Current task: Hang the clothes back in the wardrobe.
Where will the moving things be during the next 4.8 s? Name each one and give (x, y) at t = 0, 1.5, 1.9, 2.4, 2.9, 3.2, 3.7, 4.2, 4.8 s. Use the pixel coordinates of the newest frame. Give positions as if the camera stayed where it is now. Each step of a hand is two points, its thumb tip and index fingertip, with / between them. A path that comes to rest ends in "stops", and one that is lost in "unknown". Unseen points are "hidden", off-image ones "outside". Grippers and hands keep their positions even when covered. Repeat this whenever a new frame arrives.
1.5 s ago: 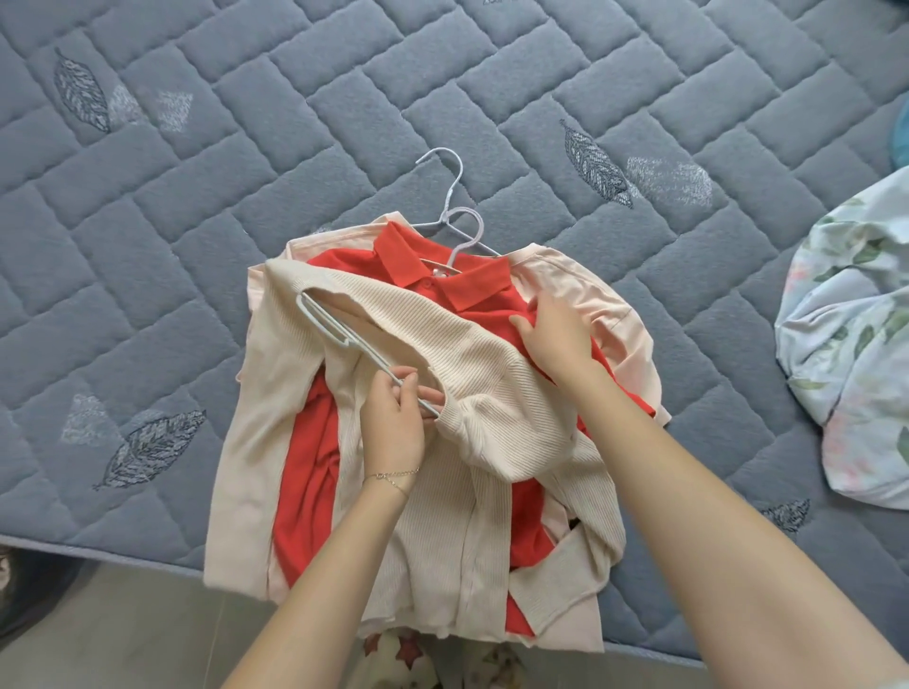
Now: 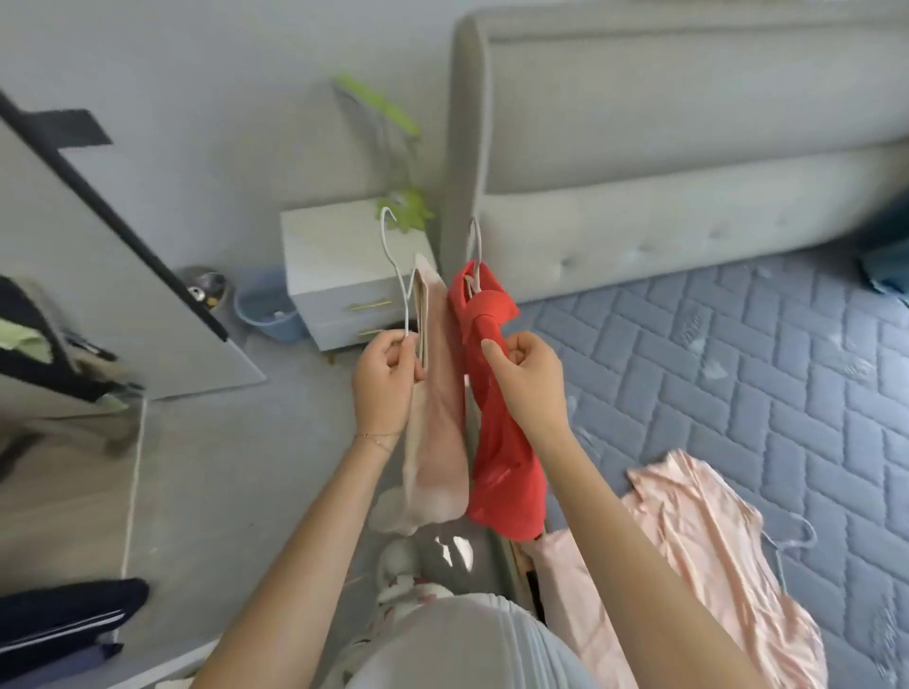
cream ribbed cardigan on a hanger: (436, 412) outside outside outside outside outside outside outside outside
red polo shirt on a hanger: (500, 419) outside outside outside outside outside stops
left hand: (401, 335)/(410, 343) outside outside outside outside outside outside outside (104, 268)/(84, 242)
right hand: (477, 339)/(499, 361) outside outside outside outside outside outside outside (194, 256)/(201, 230)

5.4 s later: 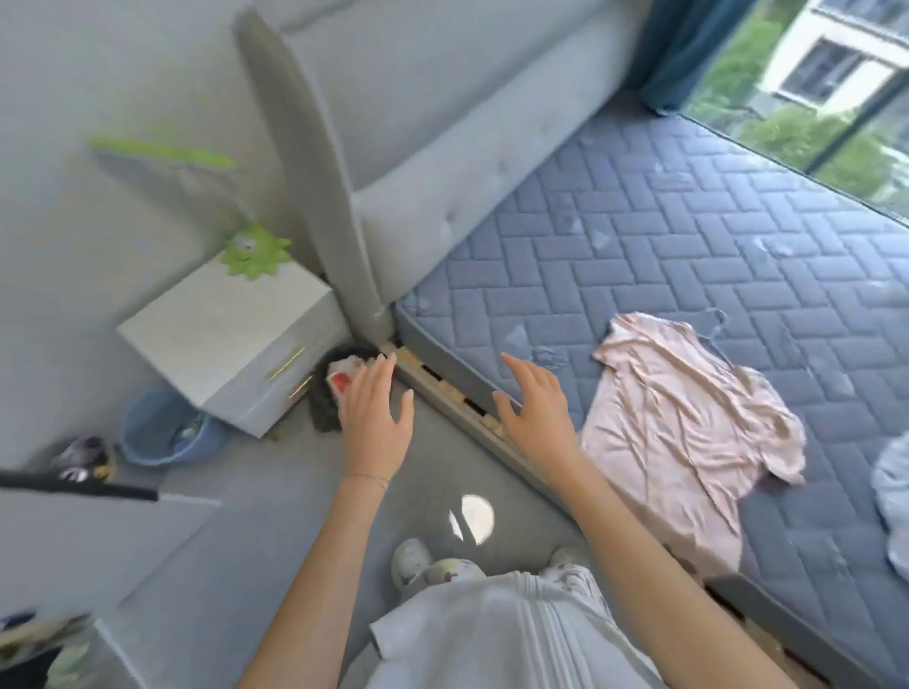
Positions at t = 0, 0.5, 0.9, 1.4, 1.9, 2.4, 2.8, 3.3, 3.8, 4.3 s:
pale pink T-shirt on a hanger: (679, 426) (679, 426) (679, 426) (679, 426) (666, 424) (670, 431) (707, 406) (664, 415) (470, 462) (225, 610)
left hand: (416, 392)/(402, 358) (674, 386)/(662, 350) (764, 357)/(757, 326) (715, 335)/(711, 315) (682, 335)/(684, 321) (683, 343)/(671, 345) (692, 307)/(681, 314) (626, 340)/(618, 346) (372, 483)/(375, 487) outside
right hand: (510, 395)/(515, 356) (759, 422)/(765, 389) (842, 406)/(847, 380) (777, 373)/(784, 358) (728, 375)/(740, 368) (738, 376)/(739, 382) (774, 338)/(776, 348) (732, 338)/(742, 349) (504, 383)/(510, 389) (170, 539)/(204, 526)

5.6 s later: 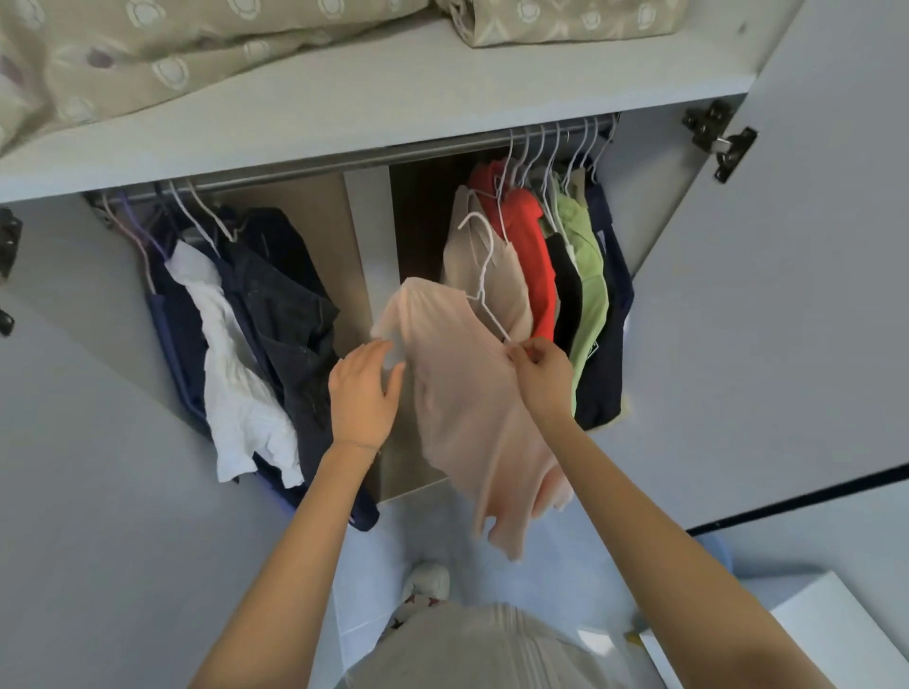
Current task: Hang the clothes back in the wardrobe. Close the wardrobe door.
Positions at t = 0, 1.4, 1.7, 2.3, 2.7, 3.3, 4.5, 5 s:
pale pink T-shirt on a hanger: (476, 405) (473, 326) (487, 346) stops
plain white wardrobe door: (85, 497) (85, 497) (85, 497) (85, 497) (85, 497) outside (186, 152) (184, 106)
left hand: (397, 363)/(388, 345) (392, 339)/(379, 312) (406, 400)/(385, 368) (295, 638)/(250, 587) outside unknown
right hand: (515, 343)/(512, 355) (494, 293)/(496, 261) (501, 343)/(499, 305) (425, 522)/(415, 458) outside outside (522, 352)/(520, 290) (508, 279)/(505, 227)

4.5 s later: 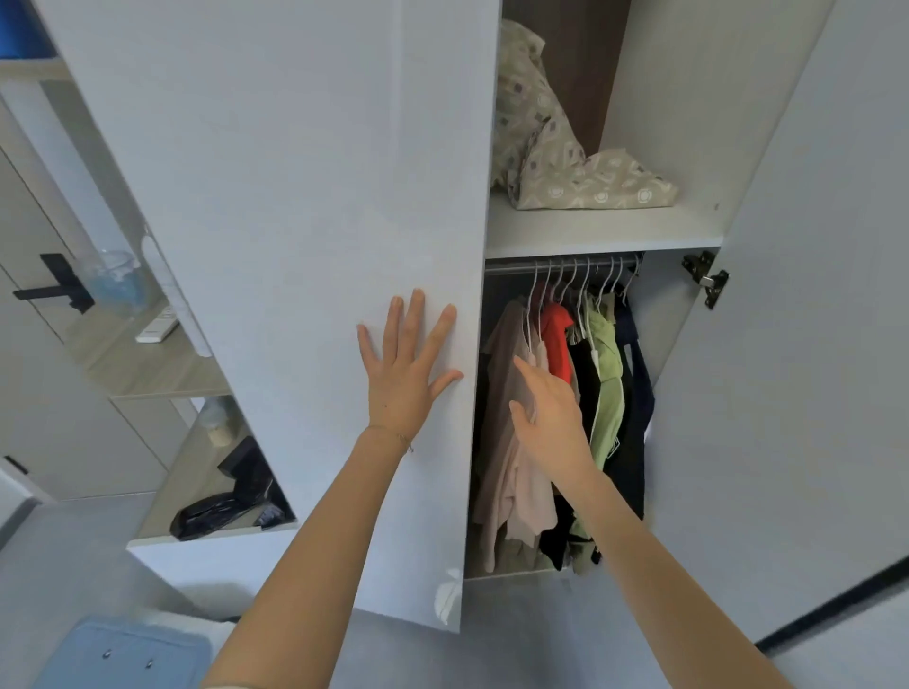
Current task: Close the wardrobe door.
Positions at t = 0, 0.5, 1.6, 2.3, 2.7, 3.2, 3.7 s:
plain white wardrobe door: (334, 256) (338, 236) (543, 450) stops
white wardrobe door with black handle: (795, 369) (795, 369) (795, 369) (786, 367) (647, 330) (605, 289) (612, 288)
left hand: (458, 366)/(439, 307) (463, 314)/(446, 263) (673, 510)/(663, 449) (679, 521)/(664, 456) (521, 462)/(503, 412) (423, 371)/(411, 327) (407, 361)/(392, 317)
right hand: (514, 402)/(518, 358) (520, 357)/(523, 321) (885, 550)/(892, 494) (880, 543)/(896, 502) (627, 467)/(634, 422) (510, 378)/(519, 340) (495, 353)/(501, 313)

